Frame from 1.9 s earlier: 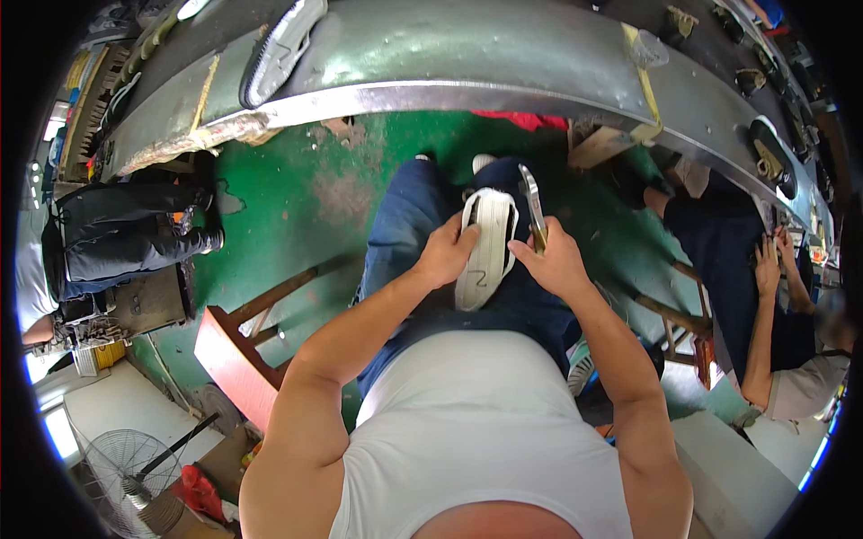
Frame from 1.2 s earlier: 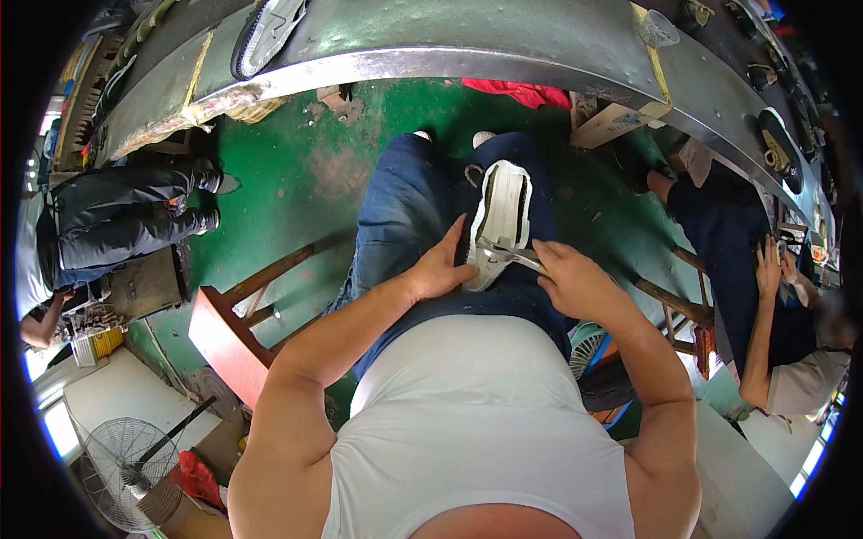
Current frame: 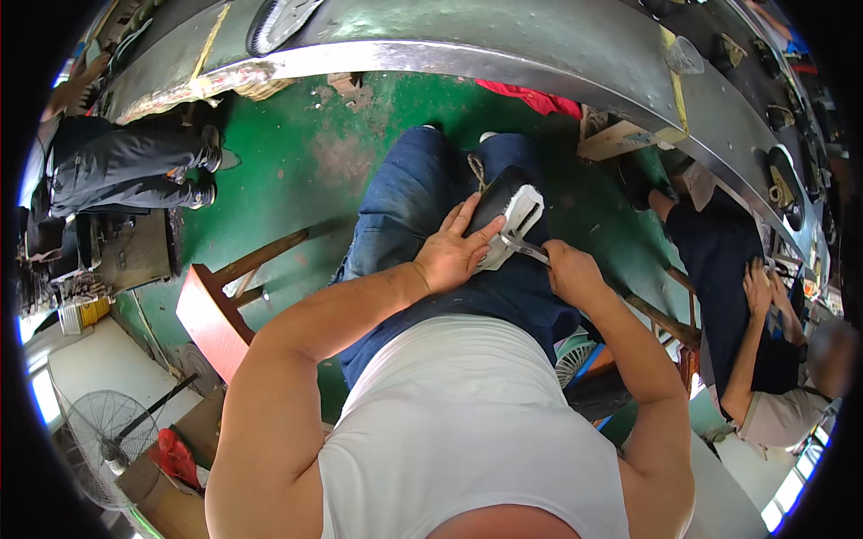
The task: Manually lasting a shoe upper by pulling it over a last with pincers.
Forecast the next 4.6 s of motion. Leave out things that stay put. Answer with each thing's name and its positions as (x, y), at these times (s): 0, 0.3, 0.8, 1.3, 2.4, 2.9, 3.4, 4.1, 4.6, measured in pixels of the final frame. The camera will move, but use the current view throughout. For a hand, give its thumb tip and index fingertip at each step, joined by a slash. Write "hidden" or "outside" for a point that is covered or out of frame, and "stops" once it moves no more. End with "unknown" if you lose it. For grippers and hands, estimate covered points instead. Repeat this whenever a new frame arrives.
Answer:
metal lasting pincers: (526, 248) (540, 216) (513, 228) (563, 250) (493, 246) (525, 254) (537, 227) (512, 280) (502, 299)
black shoe on a last with white insole: (506, 218) (499, 219) (493, 230) (486, 196) (477, 237) (487, 239) (483, 238) (490, 239) (490, 234)
left hand: (484, 247)/(502, 218) (485, 243)/(505, 210) (469, 252)/(455, 214) (477, 213)/(470, 156) (460, 206)/(472, 202) (491, 215)/(487, 208) (494, 225)/(484, 211) (491, 240)/(478, 213) (484, 257)/(461, 208)
right hand: (548, 264)/(548, 251) (544, 247)/(550, 241) (519, 249)/(531, 252) (544, 281)/(546, 262) (494, 270)/(504, 269) (529, 269)/(522, 280) (537, 250)/(547, 259) (524, 301)/(528, 291) (524, 317)/(531, 312)

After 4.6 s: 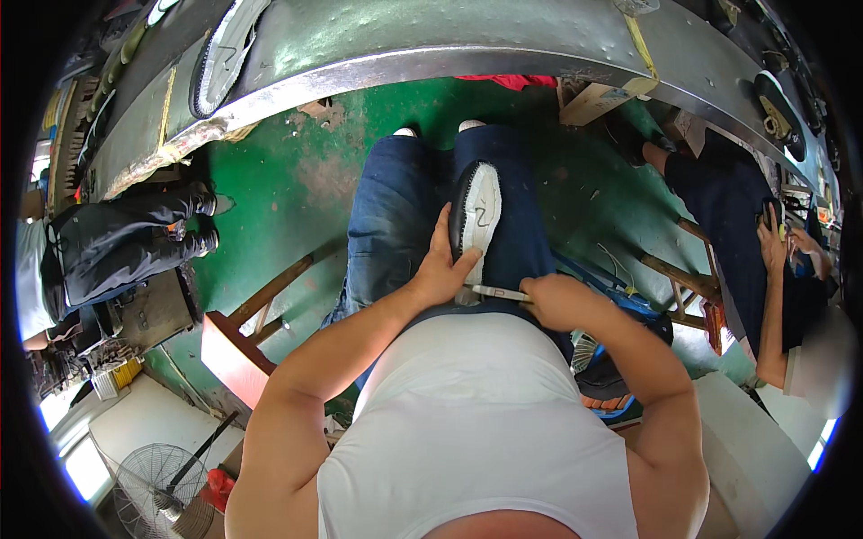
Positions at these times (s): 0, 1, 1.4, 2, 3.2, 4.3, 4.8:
metal lasting pincers: (500, 292) (524, 225) (526, 223) (523, 222) (466, 219) (487, 173) (503, 203)
black shoe on a last with white insole: (475, 229) outside outside outside hidden hidden hidden
black shoe on a last with white insole: (225, 54) (225, 54) (242, 77) (289, 136) (431, 237) (447, 229) (466, 227)
left hand: (473, 255)/(442, 209) outside outside (250, 77)/(271, 48) (417, 201)/(420, 166) (419, 209)/(416, 195) (440, 248)/(457, 209)
right hand: (525, 307)/(532, 300) (530, 240)/(523, 254) (532, 235)/(521, 251) (526, 235)/(518, 250) (476, 244)/(482, 232) (460, 224)/(488, 202) (498, 245)/(501, 226)

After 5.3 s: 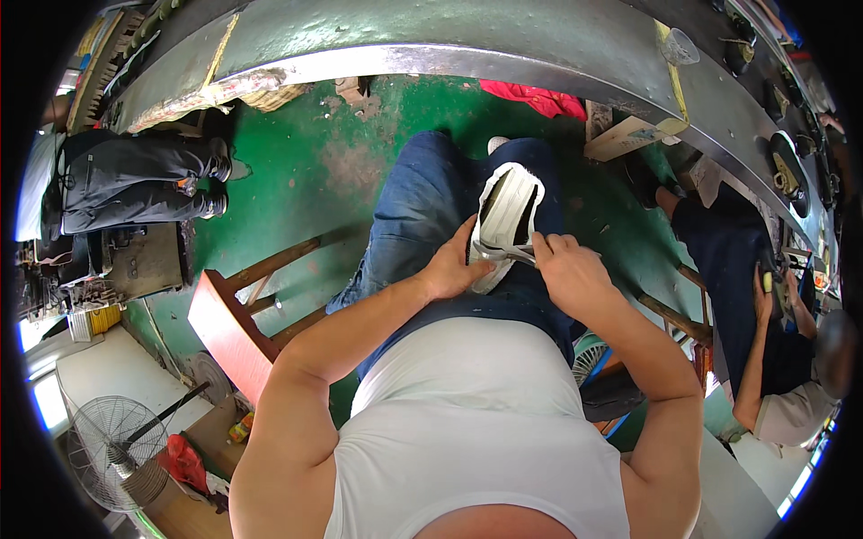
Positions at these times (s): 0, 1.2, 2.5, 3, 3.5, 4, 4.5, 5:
metal lasting pincers: (515, 253) (511, 253) (526, 194) (504, 231) (552, 236) (569, 231) (530, 244) (538, 225)
left hand: (491, 265)/(479, 214) (466, 208)/(476, 211) (498, 235)/(510, 198) (479, 239)/(465, 211) (473, 257)/(469, 198) (519, 186)/(503, 163) (481, 222)/(477, 223) (492, 201)/(497, 198)
right hand: (539, 263)/(543, 251) (535, 276)/(537, 257) (534, 211)/(545, 213) (518, 238)/(529, 244) (547, 253)/(545, 262) (557, 270)/(555, 262) (536, 268)/(529, 272) (553, 249)/(570, 247)

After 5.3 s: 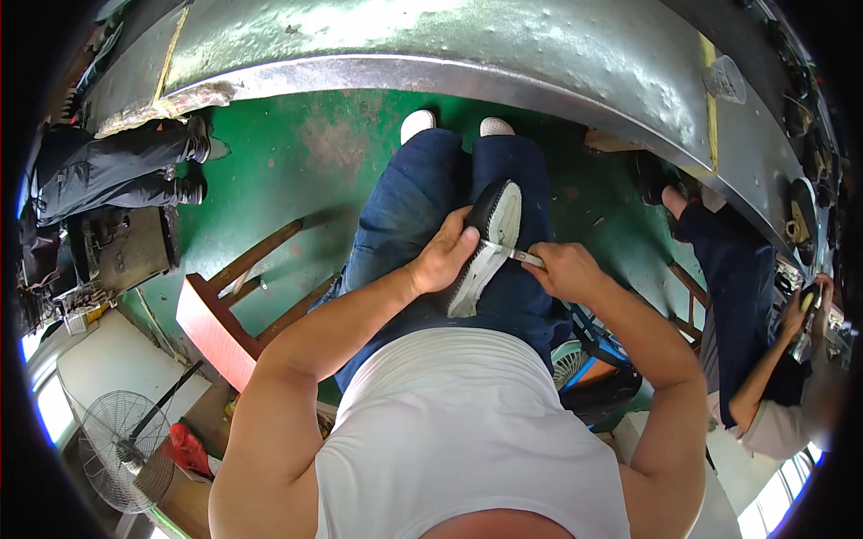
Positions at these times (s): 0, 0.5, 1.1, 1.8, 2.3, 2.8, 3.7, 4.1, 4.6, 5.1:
metal lasting pincers: (518, 255) (509, 247) (523, 273) (545, 275) (518, 233) (511, 278) (506, 287) (500, 310) (531, 260) (554, 273)
black shoe on a last with white insole: (484, 248) (481, 241) (483, 253) (487, 248) (483, 250) (483, 250) (485, 252) (486, 257) (493, 256) (501, 237)
left hand: (474, 231)/(477, 209) (486, 229)/(477, 203) (500, 239)/(492, 211) (509, 237)/(494, 215) (505, 241)/(488, 214) (509, 239)/(500, 216) (492, 269)/(488, 218) (477, 282)/(464, 218) (474, 311)/(462, 222) (472, 285)/(487, 205)
right hand: (525, 268)/(536, 259) (509, 273)/(526, 274) (513, 294)/(519, 309) (540, 293)/(534, 307) (531, 249)/(539, 259) (530, 307)/(535, 294) (532, 307)/(535, 300) (529, 327)/(529, 319) (524, 300)/(535, 300) (548, 282)/(540, 293)

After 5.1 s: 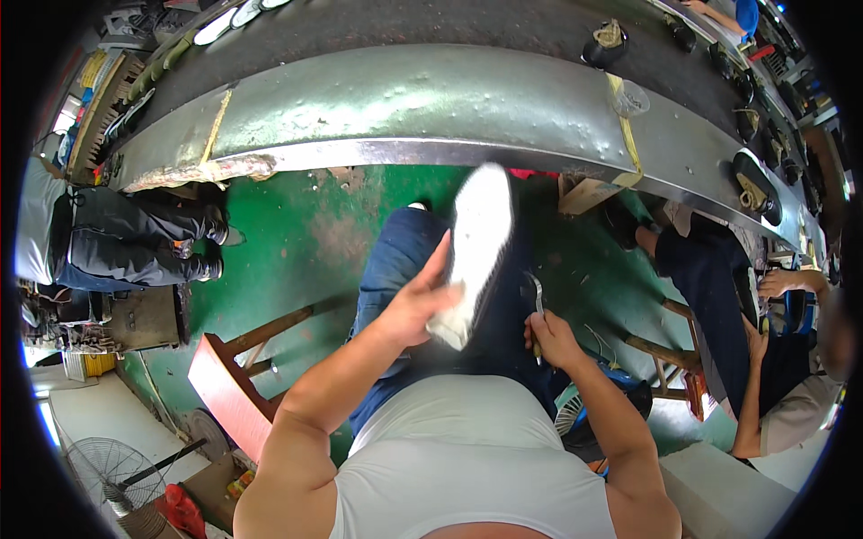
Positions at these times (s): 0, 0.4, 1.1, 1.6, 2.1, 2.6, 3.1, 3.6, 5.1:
metal lasting pincers: (537, 307) (511, 318) (552, 106) (552, 106) (552, 106) (552, 106) (552, 106) (552, 106) (481, 274)
black shoe on a last with white insole: (473, 253) (465, 151) (474, 127) (489, 55) (558, 26) stops
black shoe on a last with white insole: hidden hidden outside outside outside outside outside (297, 22) (445, 288)
black shoe on a last with white insole: hidden hidden outside outside outside outside outside (272, 18) (271, 109)
left hand: (456, 290)/(463, 239) (424, 132)/(481, 134) (446, 108)/(488, 125) (466, 25)/(505, 48) (507, 38)/(498, 18) outside outside (280, 82)/(261, 96) (447, 245)/(449, 219)
right hand: (532, 313)/(529, 327) (513, 331)/(530, 326) (533, 109)/(541, 91) (567, 94)/(573, 67) (581, 151)/(590, 121) (583, 153)/(596, 135) (581, 162)/(592, 138) (561, 145)/(580, 112) (492, 309)/(481, 308)

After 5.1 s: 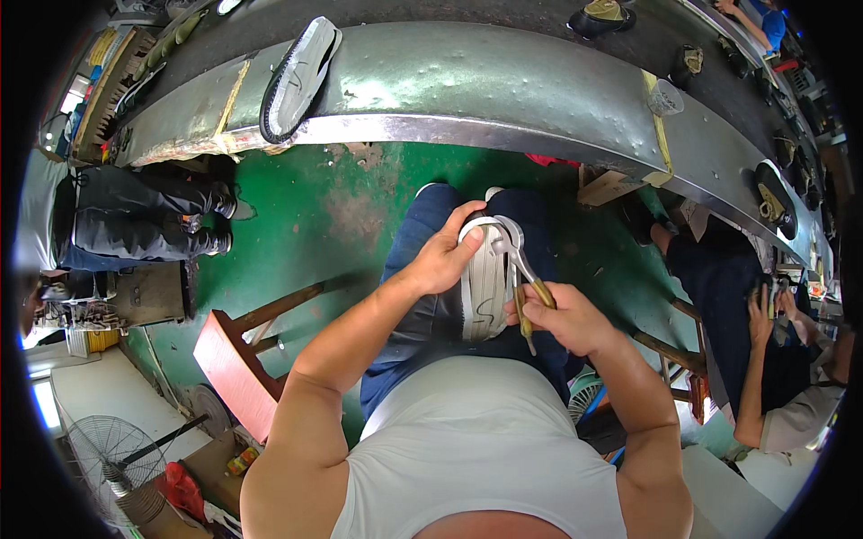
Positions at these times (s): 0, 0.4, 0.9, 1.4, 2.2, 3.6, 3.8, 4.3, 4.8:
metal lasting pincers: (520, 267) (511, 252) (526, 262) (544, 190) (536, 215) (524, 241) (534, 252) (538, 318) (510, 315)
black shoe on a last with white insole: (485, 279) (477, 272) (480, 273) (494, 271) (511, 306) (481, 282) (489, 283) (498, 284) (501, 284)
left hand: (482, 233)/(484, 205) (473, 229)/(479, 201) (479, 222)/(483, 203) (494, 242)/(480, 205) (489, 274)/(492, 269) (471, 269)/(471, 270) (477, 290)/(490, 274) (485, 326)/(472, 272) (470, 276)/(480, 273)
right hand: (526, 302)/(512, 299) (514, 279)/(518, 277) (531, 285)/(535, 292) (534, 217)/(539, 228) (524, 273)/(529, 251) (510, 269)/(521, 264) (519, 285)/(526, 267) (552, 339)/(552, 321) (541, 338)/(539, 319)

